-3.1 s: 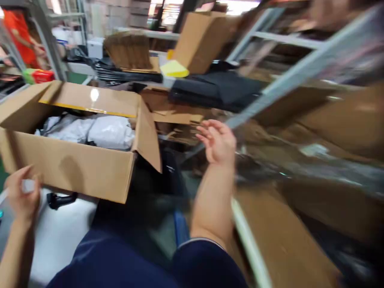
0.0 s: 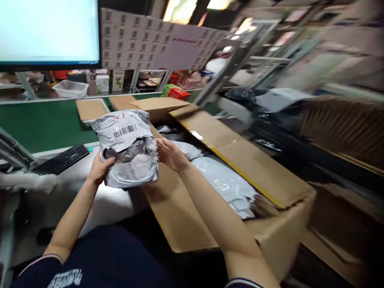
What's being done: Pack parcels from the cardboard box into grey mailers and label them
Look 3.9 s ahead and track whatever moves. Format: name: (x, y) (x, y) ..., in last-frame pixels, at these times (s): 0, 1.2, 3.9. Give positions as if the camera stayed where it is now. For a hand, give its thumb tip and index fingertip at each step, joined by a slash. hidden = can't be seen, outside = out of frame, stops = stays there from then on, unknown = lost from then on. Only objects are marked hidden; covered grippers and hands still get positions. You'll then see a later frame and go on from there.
torn white plastic parcel: (127, 149) (82, 198) (84, 195)
black computer mouse: hidden (42, 241) (55, 235)
left hand: (117, 158)/(113, 150) (24, 256)/(23, 249) (46, 234)/(52, 225)

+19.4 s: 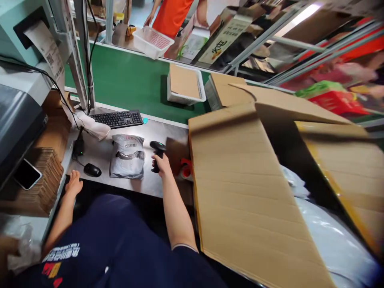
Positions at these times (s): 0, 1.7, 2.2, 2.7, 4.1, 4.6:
torn white plastic parcel: (127, 156) (137, 161) (167, 180) (174, 179) (161, 184) (150, 186)
grey plastic mailer: (17, 128) outside (91, 114) (130, 135) (147, 142) (135, 141)
black barcode scanner: (157, 154) (182, 171) stops
left hand: (81, 181)/(77, 172) outside (186, 136)/(172, 137) (177, 143)/(173, 141) (146, 157)/(148, 153) (153, 159)/(156, 149)
right hand: (150, 156)/(153, 154) (143, 156)/(143, 154) (187, 178)/(183, 170) (187, 182)/(186, 175) (176, 173)/(172, 167) (155, 170)/(153, 162)

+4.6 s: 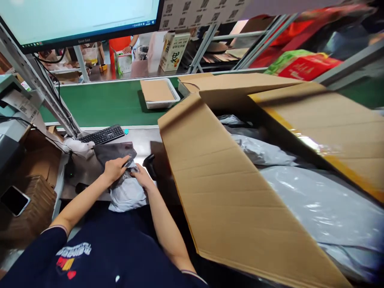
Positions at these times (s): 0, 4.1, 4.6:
grey plastic mailer: (115, 154) (125, 172) (126, 178)
left hand: (127, 165)/(128, 155) (108, 199)/(105, 202) (100, 205)/(99, 211)
right hand: (130, 174)/(129, 167) (113, 197)/(115, 197) unknown

